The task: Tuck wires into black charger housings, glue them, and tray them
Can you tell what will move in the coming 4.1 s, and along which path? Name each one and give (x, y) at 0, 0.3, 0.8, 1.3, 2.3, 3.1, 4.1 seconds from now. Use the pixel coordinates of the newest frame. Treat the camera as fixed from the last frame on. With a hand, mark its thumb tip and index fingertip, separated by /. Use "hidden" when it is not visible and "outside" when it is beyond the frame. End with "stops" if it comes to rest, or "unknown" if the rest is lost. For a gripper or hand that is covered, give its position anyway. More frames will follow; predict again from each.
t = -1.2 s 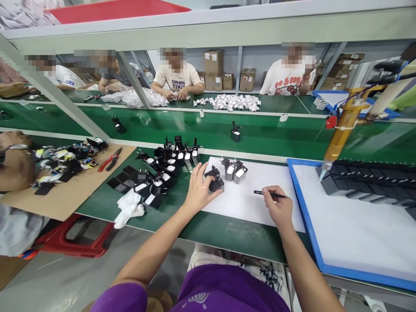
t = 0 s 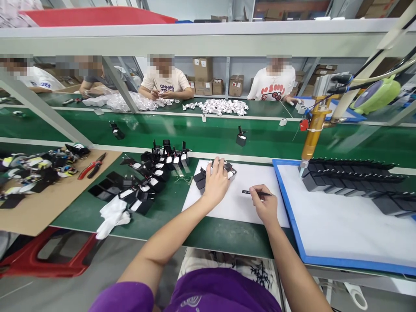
black tweezers: (257, 192) (264, 195) (257, 200) (252, 207) (248, 205) (261, 183) (245, 210)
black charger housing: (230, 172) (238, 196) (232, 200) (228, 203) (228, 203) (231, 196) (230, 202)
black charger housing: (240, 138) (240, 138) (240, 138) (240, 138) (240, 138) (240, 138) (258, 135)
left hand: (229, 178)/(229, 173) (235, 203)/(236, 193) (236, 210)/(237, 197) (231, 213)/(234, 200) (231, 214)/(232, 201) (237, 201)/(236, 191) (238, 214)/(238, 199)
right hand: (251, 189)/(251, 193) (256, 191)/(255, 193) (244, 199)/(243, 199) (238, 206)/(236, 208) (236, 204)/(235, 204) (253, 179)/(249, 185) (251, 126)/(250, 126)

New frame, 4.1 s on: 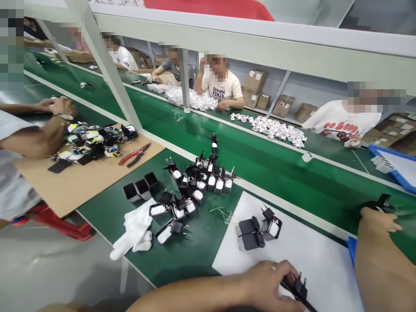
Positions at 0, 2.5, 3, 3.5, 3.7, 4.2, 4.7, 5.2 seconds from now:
black charger housing: (294, 288) hidden (295, 294) (295, 290) (292, 288) (303, 299) (301, 298) (300, 295)
black charger housing: (377, 208) (235, 193) stops
right hand: (344, 178)/(340, 176) (258, 202)/(255, 194) unknown

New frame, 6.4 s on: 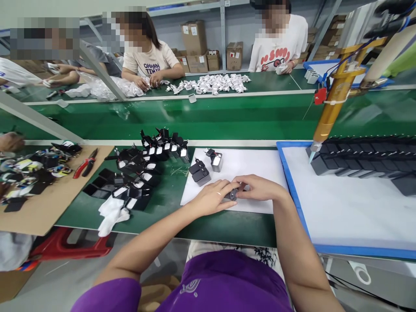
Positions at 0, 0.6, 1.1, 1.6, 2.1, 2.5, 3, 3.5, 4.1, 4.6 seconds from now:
black charger housing: (202, 176) (202, 176) (202, 176) (202, 176) (203, 176) (204, 185) (203, 190) (341, 187) (384, 176) (390, 182)
black charger housing: (198, 168) (198, 168) (198, 168) (198, 168) (198, 169) (195, 184) (198, 194) (322, 186) (362, 174) (369, 181)
black charger housing: (232, 193) (232, 194) (232, 193) (210, 187) (207, 185) (211, 186) (208, 186) (362, 188) (404, 176) (410, 182)
left hand: (235, 204)/(239, 185) (231, 190)/(236, 186) (231, 189)/(236, 183) (215, 193)/(210, 177) (197, 176)/(192, 161) (185, 191)/(187, 180) (178, 203)/(182, 190) (185, 191)/(187, 182) (190, 191)/(190, 191) (191, 198)/(190, 189)
right hand: (238, 195)/(233, 192) (238, 197)/(233, 191) (238, 196)/(236, 190) (222, 190)/(221, 185) (210, 195)/(215, 197) (209, 199)/(216, 184) (195, 204)/(210, 171) (327, 195)/(387, 174) (359, 177)/outside (367, 180)/outside

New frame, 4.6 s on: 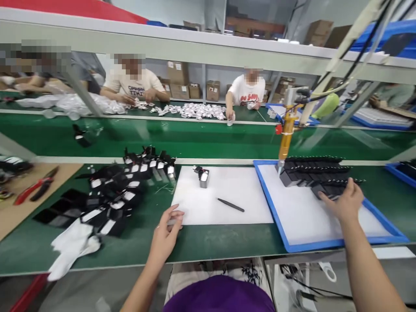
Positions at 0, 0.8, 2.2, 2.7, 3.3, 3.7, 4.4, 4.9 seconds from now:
black tweezers: (231, 205) (221, 207) (221, 205) (236, 190) (233, 190) (235, 188) (234, 190) (228, 188)
black charger housing: (203, 178) (201, 190) (207, 202) (207, 205) (211, 202) (211, 201) (212, 206) (205, 201)
left hand: (180, 216)/(178, 208) (202, 196)/(203, 186) (211, 213)/(214, 202) (209, 217)/(213, 200) (212, 207)/(218, 195) (215, 206)/(219, 192) (216, 213)/(212, 200) (202, 193)/(207, 192)
right hand: (320, 189)/(350, 178) (226, 204)/(222, 203) (216, 208)/(212, 210) (234, 187)/(236, 192) (228, 187)/(230, 192) (229, 185)/(231, 189) (227, 186)/(228, 191) (234, 190)/(225, 185)

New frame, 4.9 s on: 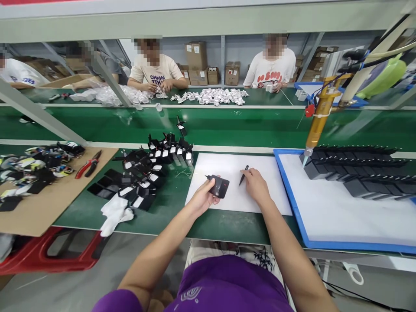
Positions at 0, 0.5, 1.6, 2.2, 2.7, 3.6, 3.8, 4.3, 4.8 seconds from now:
black charger housing: (219, 186) (232, 186) (343, 185) (343, 188) stops
black charger housing: (181, 127) (181, 127) (181, 127) (212, 125) (230, 151) (212, 201) (214, 199) (228, 191) (228, 189)
gold pneumatic glue dispenser: (318, 124) (318, 124) (318, 124) (318, 124) (318, 124) (277, 126) (257, 129) (256, 125) (256, 125)
left hand: (217, 178)/(222, 178) (225, 184)/(222, 174) (220, 163)/(217, 154) (216, 130)/(203, 124) (231, 168)/(228, 154) (224, 204)/(228, 186) (227, 202)/(223, 192) (236, 200)/(229, 189) (237, 200)/(229, 190)
right hand: (249, 177)/(240, 171) (232, 205)/(228, 192) (340, 185)/(353, 185) (347, 196)/(362, 195) unknown

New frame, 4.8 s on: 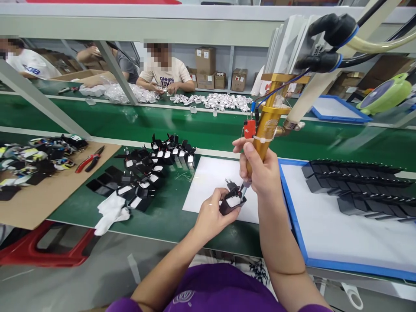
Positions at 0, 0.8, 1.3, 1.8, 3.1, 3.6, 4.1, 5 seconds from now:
black charger housing: (190, 160) (190, 160) (190, 160) (190, 160) (207, 198) (214, 203) (230, 206) (242, 202)
black charger housing: (232, 201) (242, 200) (214, 200) (220, 182) (231, 175) stops
gold pneumatic glue dispenser: (264, 137) (261, 136) (269, 134) (275, 132) (272, 133) (264, 136) (264, 138) (262, 140)
left hand: (237, 208)/(229, 198) (246, 205)/(235, 196) (218, 207)/(216, 194) (226, 190)/(222, 178) (212, 207)/(211, 183) (217, 210)/(212, 199) (233, 213)/(227, 199) (249, 208)/(238, 198)
right hand: (246, 144)/(237, 147) (244, 146)/(235, 147) (253, 139)/(248, 137) (257, 138)/(256, 136) (252, 140)/(251, 138) (242, 145)/(237, 144) (241, 147)/(239, 158) (240, 150)/(238, 161)

